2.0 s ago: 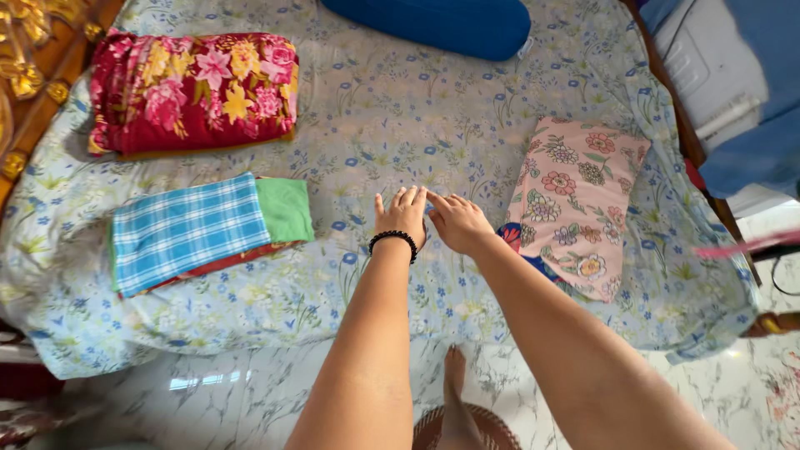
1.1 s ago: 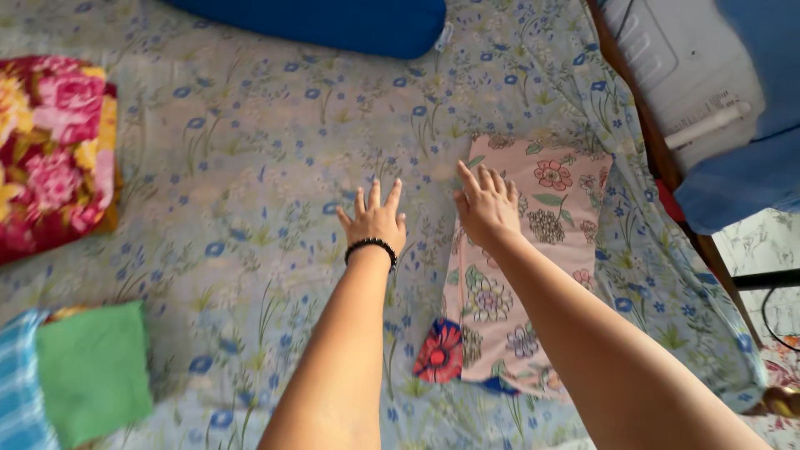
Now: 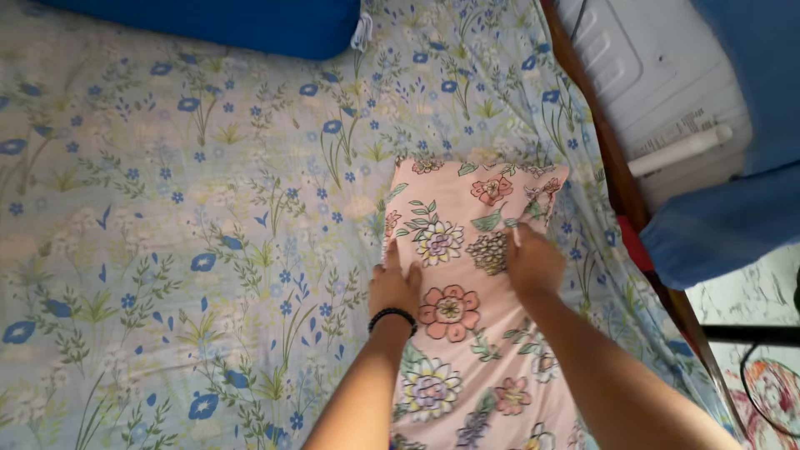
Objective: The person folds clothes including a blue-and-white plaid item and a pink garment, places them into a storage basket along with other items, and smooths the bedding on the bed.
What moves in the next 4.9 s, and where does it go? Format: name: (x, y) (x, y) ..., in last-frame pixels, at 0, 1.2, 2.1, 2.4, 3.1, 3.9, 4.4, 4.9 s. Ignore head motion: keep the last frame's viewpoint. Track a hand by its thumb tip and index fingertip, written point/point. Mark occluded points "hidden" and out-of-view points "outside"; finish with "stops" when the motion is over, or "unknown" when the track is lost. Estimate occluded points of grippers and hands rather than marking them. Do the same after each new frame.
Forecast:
pink floral pillow: (475, 306) (489, 258) (493, 261) (491, 256) (389, 162) stops
left hand: (418, 265)/(392, 240) (433, 274)/(417, 279) (446, 289)/(448, 250) (464, 296)/(460, 263) (248, 381)/(244, 330) outside outside outside
right hand: (510, 233)/(519, 229) (544, 247)/(574, 247) (471, 274)/(482, 237) (469, 288)/(470, 255) (276, 367)/(271, 321) outside outside outside

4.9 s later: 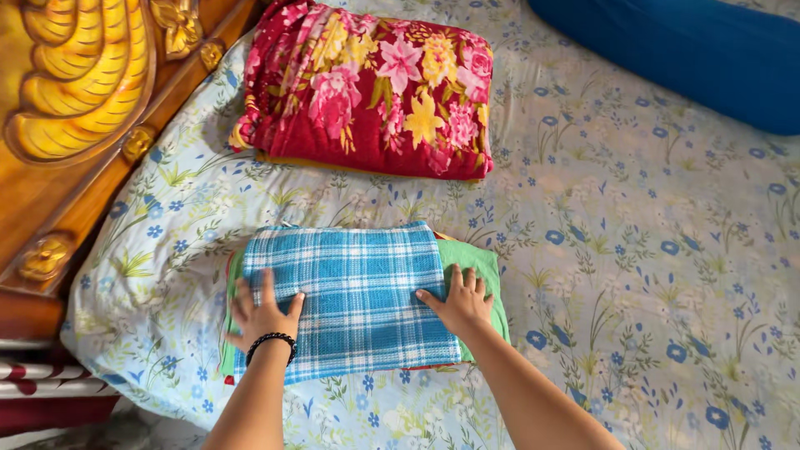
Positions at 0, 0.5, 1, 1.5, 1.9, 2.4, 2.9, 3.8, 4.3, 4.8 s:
folded clothes stack with blue plaid top: (356, 302) (358, 306) (360, 311) (357, 327) (377, 340) (319, 385) outside outside outside outside
left hand: (303, 298)/(264, 272) (300, 300)/(262, 315) (295, 306)/(302, 307) (275, 325)/(286, 323) (292, 349)/(307, 341) (211, 432)/(236, 408) outside outside outside outside
right hand: (417, 296)/(461, 263) (429, 299)/(454, 305) (442, 299)/(444, 313) (442, 305)/(429, 314) (473, 318)/(462, 322) (413, 343)/(404, 346) outside outside outside outside

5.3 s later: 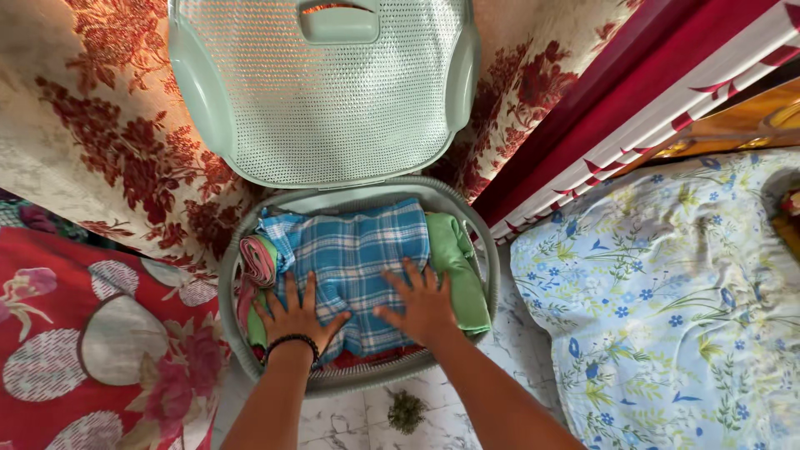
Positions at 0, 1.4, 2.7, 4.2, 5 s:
pale green perforated basket lid: (325, 77) (335, 81) (344, 140) (365, 281) (365, 284)
left hand: (351, 314)/(311, 273) (263, 61)/outside (253, 104)/(228, 89) (350, 363)/(331, 332) (367, 356)/(339, 316)
right hand: (379, 314)/(389, 274) (387, 70)/outside (329, 87)/(383, 94) (379, 357)/(388, 321) (390, 369)/(419, 316)

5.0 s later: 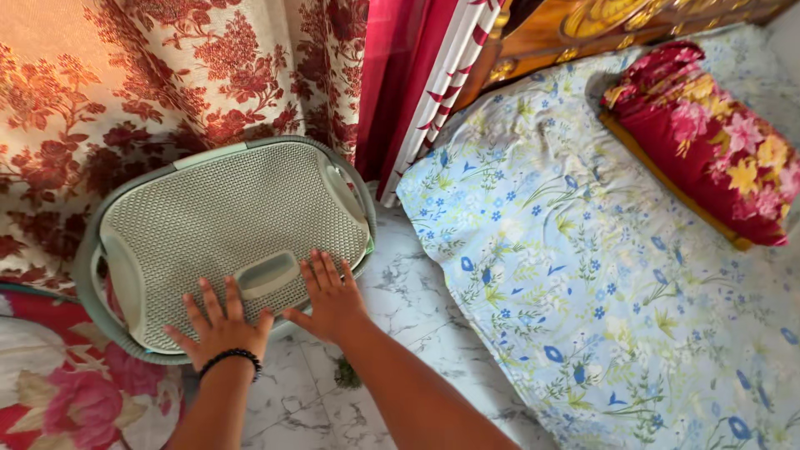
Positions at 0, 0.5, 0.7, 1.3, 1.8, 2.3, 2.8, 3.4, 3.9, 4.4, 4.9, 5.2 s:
folded red floral blanket: (706, 144) (706, 144) (706, 144) (706, 144) (706, 144) (706, 144) (685, 130) (675, 147) (688, 139) (691, 140) (711, 133) (696, 138)
left hand: (266, 312)/(229, 284) (293, 312)/(256, 279) (361, 290)/(335, 249) (622, 193)/(618, 162) (702, 150)/(709, 123) (680, 118)/(669, 97) (663, 111)/(620, 90) (618, 116)/(582, 109) (623, 124)/(591, 116) (623, 124)/(603, 121) (641, 110)/(640, 120) (628, 119)/(624, 128)
right hand: (284, 313)/(306, 261) (396, 301)/(413, 259) (457, 280)/(477, 242) (669, 238)/(691, 218) (741, 193)/(774, 180) (741, 155)/(774, 161) (742, 188)/(755, 221) (741, 240)/(733, 272) (752, 191)/(727, 195) (739, 195)/(713, 195) (761, 183)/(745, 183) (744, 188)/(726, 185)

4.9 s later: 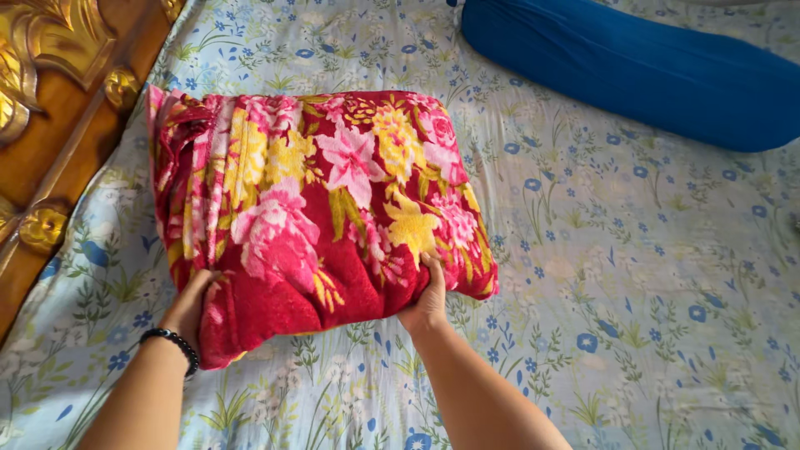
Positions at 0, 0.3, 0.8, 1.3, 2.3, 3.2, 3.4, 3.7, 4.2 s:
folded red floral blanket: (319, 215) (316, 218) (347, 208) (583, 236) outside (681, 215) (668, 219) (675, 217) (695, 226)
left hand: (216, 267)/(232, 271) (221, 281)/(235, 281) (250, 256)/(276, 246) (475, 240)/(492, 230) outside (586, 227)/(583, 226) (583, 229)/(582, 227) (590, 228)/(588, 231) (583, 250)/(587, 253)
right hand: (425, 253)/(412, 242) (417, 250)/(400, 241) (477, 209)/(452, 200) (763, 218)/(702, 199) outside (787, 252)/(758, 240) (782, 255)/(763, 242) (780, 254)/(747, 241) outside/(794, 247)

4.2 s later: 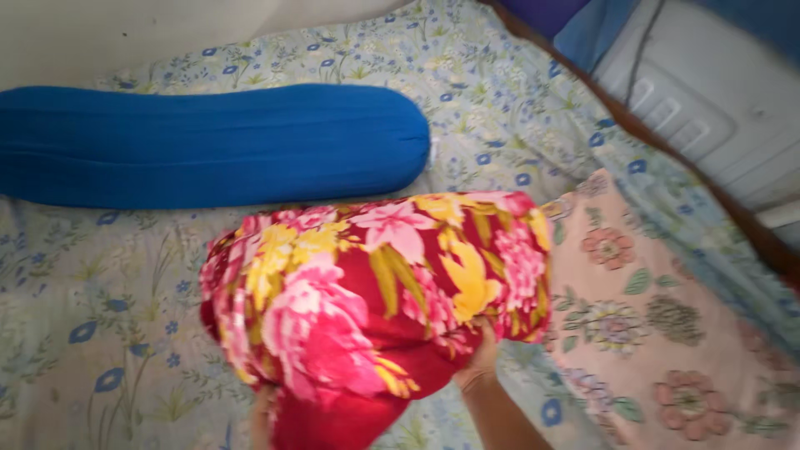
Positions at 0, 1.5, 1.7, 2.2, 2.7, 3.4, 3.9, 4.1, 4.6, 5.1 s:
folded red floral blanket: (375, 300) (301, 133) (339, 93) outside outside outside outside outside (479, 79) (483, 87)
left hand: (285, 375)/(295, 373) (70, 141)/(138, 109) (118, 79)/(178, 58) outside outside outside outside outside (419, 79)/(431, 36) (426, 111)/(430, 90)
right hand: (475, 315)/(453, 298) (484, 115)/(447, 98) (530, 61)/(489, 53) outside outside outside outside outside (500, 152)/(541, 151) (478, 132)/(502, 117)

